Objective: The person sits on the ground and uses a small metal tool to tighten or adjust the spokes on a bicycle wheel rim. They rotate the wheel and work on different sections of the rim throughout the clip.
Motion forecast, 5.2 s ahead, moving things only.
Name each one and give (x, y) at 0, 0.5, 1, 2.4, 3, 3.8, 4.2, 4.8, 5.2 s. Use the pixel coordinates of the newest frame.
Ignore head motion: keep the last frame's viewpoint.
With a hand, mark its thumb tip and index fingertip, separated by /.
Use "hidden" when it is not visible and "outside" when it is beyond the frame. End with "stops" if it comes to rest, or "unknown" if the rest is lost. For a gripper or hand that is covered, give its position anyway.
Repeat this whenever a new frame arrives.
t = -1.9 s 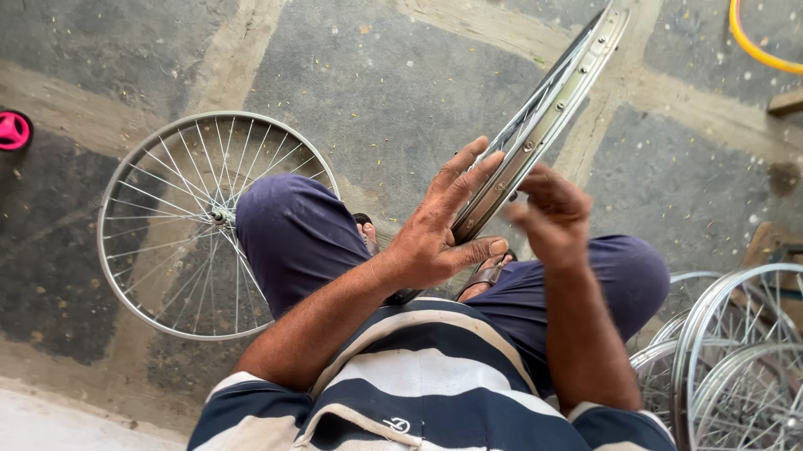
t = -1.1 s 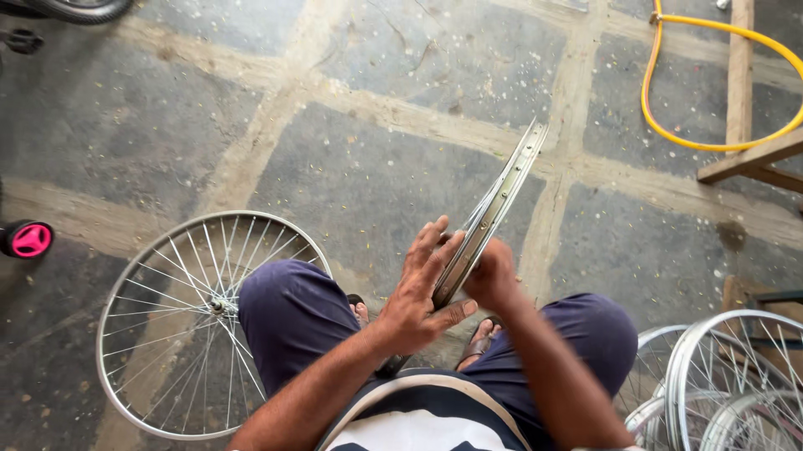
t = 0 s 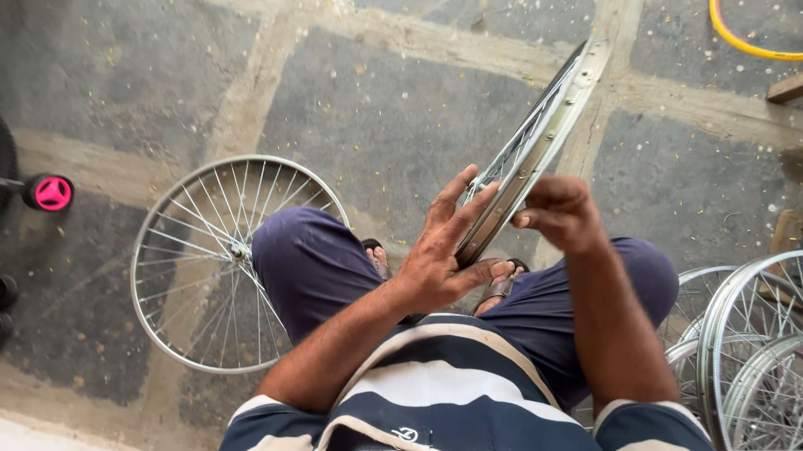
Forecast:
small metal spoke wrench: hidden hidden hidden hidden hidden hidden (522, 211) (537, 221) (534, 217)
left hand: (505, 270)/(491, 189) (507, 270)/(493, 187) (507, 268)/(493, 186) (498, 255)/(500, 164) (487, 265)/(496, 185) (483, 268)/(471, 185) (491, 191)/(519, 197) (496, 207)/(521, 194) (495, 200)/(514, 193)
right hand: (522, 221)/(507, 194) (481, 207)/(504, 187) (478, 206)/(477, 186) (491, 238)/(482, 231) (525, 218)/(530, 205) (486, 202)/(509, 195) (499, 232)/(511, 188) (499, 213)/(519, 188) (483, 198)/(525, 202)

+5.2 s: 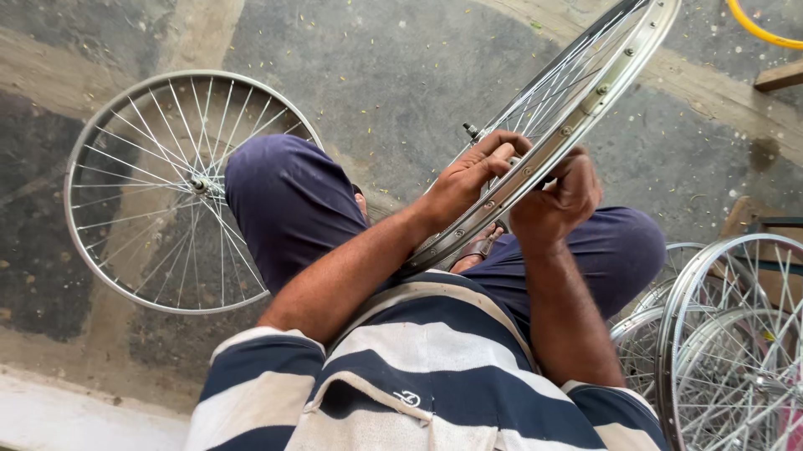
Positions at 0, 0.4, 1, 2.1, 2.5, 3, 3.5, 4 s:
silver spoked bicycle wheel: (527, 138) (531, 147) (535, 144) (530, 140) (535, 142) (531, 141) (523, 153) (530, 137)
small metal spoke wrench: (547, 184) (546, 188) (545, 194) hidden hidden hidden (568, 155) hidden
left hand: (506, 162)/(525, 157) (513, 160)/(538, 172) (495, 175)/(523, 175) (488, 168)/(519, 156) (505, 150)/(531, 178) (474, 125)/(518, 130) (517, 215)/(518, 116) (494, 237)/(499, 161)
right hand: (495, 158)/(540, 167) (513, 200)/(533, 150) (501, 172)/(534, 182) (513, 182)/(528, 168) (519, 197)/(519, 149) (502, 182)/(522, 155) (549, 177)/(580, 155) (544, 156)/(521, 131)

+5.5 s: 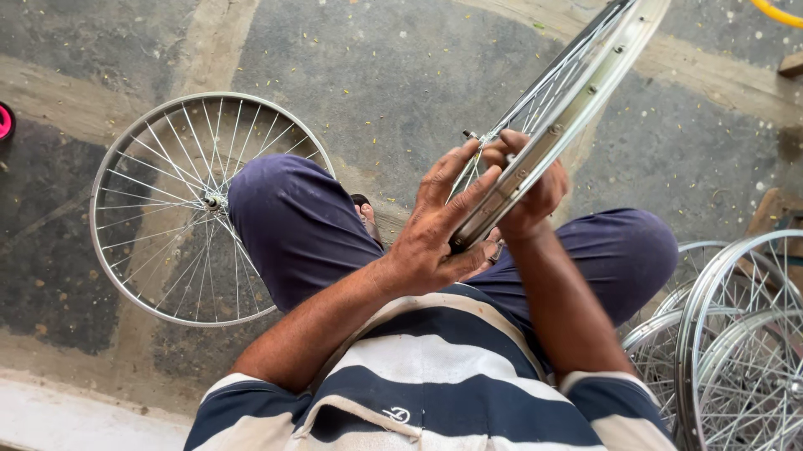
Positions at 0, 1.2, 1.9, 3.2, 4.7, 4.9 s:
silver spoked bicycle wheel: (527, 140) (526, 144) (530, 146) (523, 147) (508, 162) (507, 167)
left hand: (495, 247)/(491, 173) (494, 250)/(488, 175) (493, 252)/(469, 160) (481, 235)/(493, 149) (469, 249)/(473, 174) (469, 256)/(475, 180)
right hand: (488, 149)/(499, 135) (517, 177)/(526, 165) (534, 183)/(511, 158) (526, 192)/(535, 177) (502, 201)/(497, 174) (519, 200)/(494, 168)

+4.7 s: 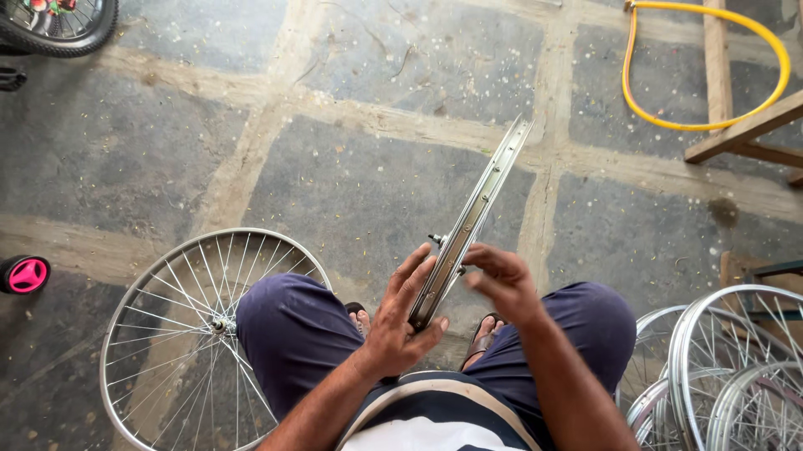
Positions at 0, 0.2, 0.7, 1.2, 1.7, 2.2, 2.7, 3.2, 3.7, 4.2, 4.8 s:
silver spoked bicycle wheel: (459, 244) (460, 248) (466, 228) (459, 228) (461, 229) (457, 230) (463, 229) stops
right hand: (462, 276)/(455, 255) (476, 274)/(452, 251) (447, 271)/(433, 244) (465, 269)/(446, 252) (449, 253)/(466, 248) (470, 266)/(451, 243) (455, 260)/(472, 253) (452, 272)/(453, 245) (465, 265)/(461, 248) (455, 271)/(460, 246) (477, 263)/(458, 243)

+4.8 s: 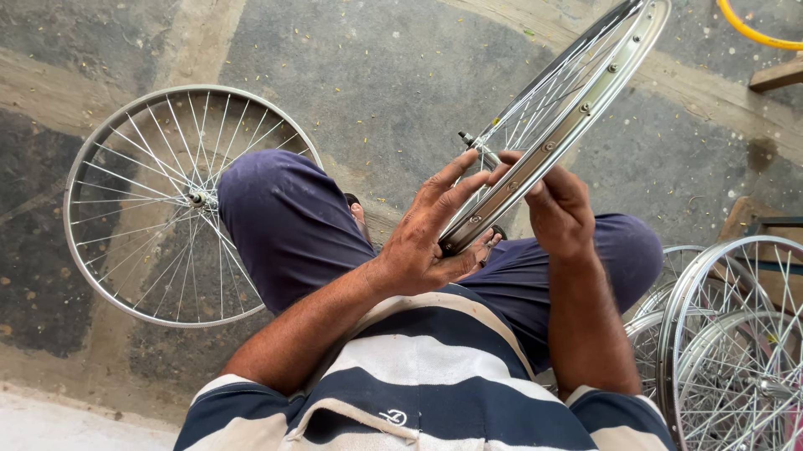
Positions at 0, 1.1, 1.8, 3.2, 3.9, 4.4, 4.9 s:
silver spoked bicycle wheel: (527, 144) (523, 142) (528, 146) (526, 138) (525, 142) (509, 143) (520, 145)
left hand: (485, 252)/(483, 176) (483, 253)/(481, 176) (484, 252)/(476, 172) (488, 241)/(496, 157) (497, 249)/(482, 152) (493, 248)/(486, 148) (494, 238)/(490, 146)
right hand: (529, 190)/(510, 160) (492, 193)/(506, 163) (525, 193)/(505, 164) (520, 178)/(512, 151) (485, 183)/(514, 189) (493, 170)/(517, 138) (468, 156)/(487, 126)

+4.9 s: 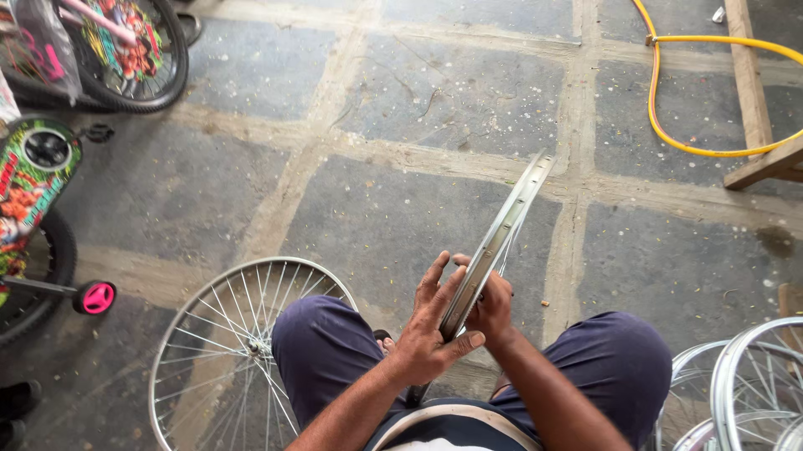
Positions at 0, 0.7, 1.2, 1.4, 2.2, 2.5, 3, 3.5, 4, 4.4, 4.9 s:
small metal spoke wrench: hidden hidden (484, 299) hidden hidden hidden hidden hidden hidden hidden (515, 283)
left hand: (481, 340)/(461, 269) (480, 349)/(463, 275) (471, 348)/(456, 275) (478, 348)/(462, 276) (481, 344)/(463, 275) (486, 346)/(466, 277) (490, 351)/(472, 281) (489, 351)/(468, 280) (489, 353)/(470, 281) (488, 351)/(458, 273) (487, 313)/(479, 237)
right hand: (452, 281)/(461, 257) (472, 316)/(475, 284) (462, 307)/(472, 282) (462, 310)/(464, 286) (464, 305)/(471, 279) (463, 287)/(483, 292) (491, 302)/(490, 288) (486, 283)/(494, 289) (494, 301)/(480, 278) (471, 309)/(486, 283) (519, 301)/(521, 287)

